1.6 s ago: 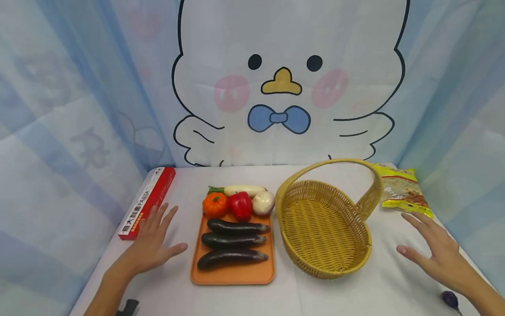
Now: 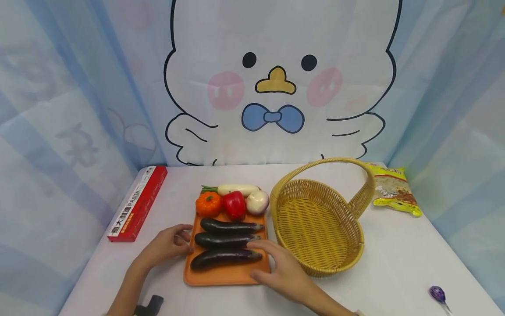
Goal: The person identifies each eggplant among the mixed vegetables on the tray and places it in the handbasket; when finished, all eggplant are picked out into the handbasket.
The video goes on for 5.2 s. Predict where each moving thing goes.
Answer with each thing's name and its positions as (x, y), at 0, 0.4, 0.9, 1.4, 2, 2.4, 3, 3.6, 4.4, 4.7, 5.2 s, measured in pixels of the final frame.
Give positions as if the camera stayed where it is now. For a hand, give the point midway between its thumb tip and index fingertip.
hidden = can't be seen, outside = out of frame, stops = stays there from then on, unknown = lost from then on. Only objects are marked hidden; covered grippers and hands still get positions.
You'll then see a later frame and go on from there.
dark purple eggplant: (226, 257) (226, 257) (225, 256) (225, 256) (226, 256) (225, 256) (225, 257) (226, 256) (229, 259) (240, 257) (270, 247)
right hand: (250, 257) (247, 254) (247, 254) (246, 254) (245, 253) (245, 254) (245, 254) (244, 252) (252, 248) (264, 245) (295, 229)

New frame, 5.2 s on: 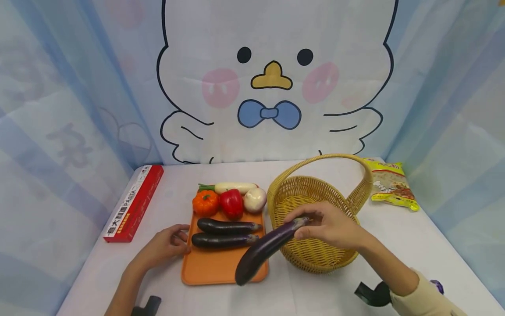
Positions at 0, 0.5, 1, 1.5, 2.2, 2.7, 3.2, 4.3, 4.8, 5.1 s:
dark purple eggplant: (267, 246) (295, 219) (305, 205) (303, 202) (298, 207) (294, 208) (293, 210) (291, 216) stops
right hand: (292, 227) (317, 202) (323, 190) (317, 189) (308, 191) (304, 191) (303, 194) (299, 196) stops

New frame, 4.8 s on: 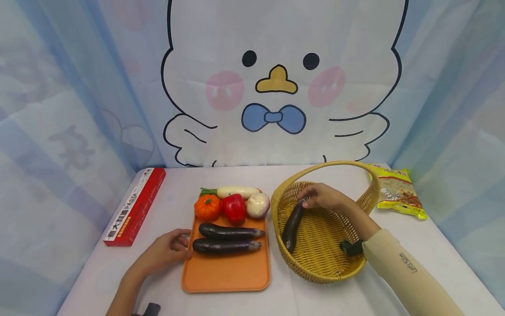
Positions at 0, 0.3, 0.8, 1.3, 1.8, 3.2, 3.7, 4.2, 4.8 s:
right hand: (301, 201) (301, 200) (302, 200) (299, 198) (296, 210) (245, 246) stops

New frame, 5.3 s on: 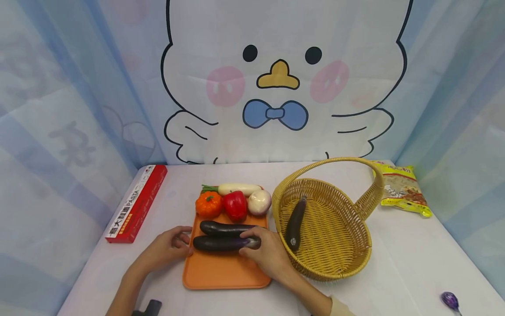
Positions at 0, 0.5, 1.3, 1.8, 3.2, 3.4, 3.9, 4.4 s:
dark purple eggplant: (226, 244) (225, 244) (236, 257) (260, 251) (313, 221) (314, 220) (316, 224) (317, 228)
right hand: (243, 242) (242, 242) (260, 243) (283, 230) (324, 200) (325, 199) (324, 202) (324, 206)

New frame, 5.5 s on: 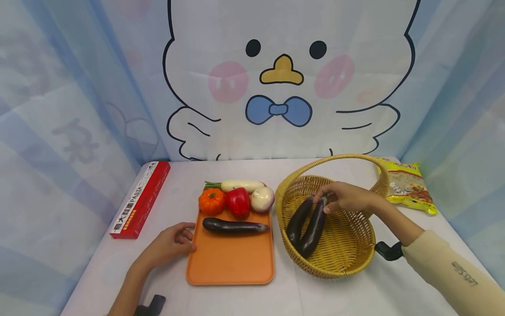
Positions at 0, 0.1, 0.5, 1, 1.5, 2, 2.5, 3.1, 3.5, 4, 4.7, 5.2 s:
right hand: (319, 207) (320, 207) (320, 206) (317, 206) (316, 205) (318, 206) (317, 204) (318, 204) (318, 198) (301, 234) (254, 246) (249, 232)

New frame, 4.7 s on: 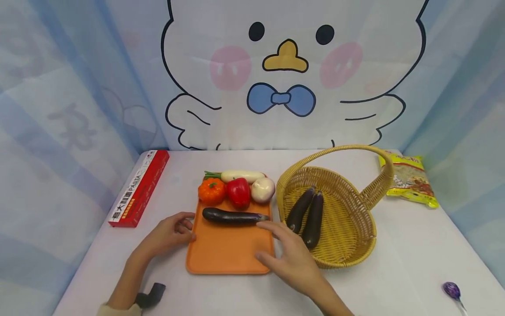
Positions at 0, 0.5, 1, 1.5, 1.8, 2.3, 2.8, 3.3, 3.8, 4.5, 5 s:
dark purple eggplant: (234, 218) (234, 218) (234, 218) (232, 218) (233, 219) (232, 219) (234, 218) (233, 220) (232, 224) (248, 237) (278, 237)
right hand: (255, 238) (249, 223) (248, 217) (249, 217) (247, 220) (246, 221) (245, 219) (244, 219) (245, 223) (271, 227) (298, 220)

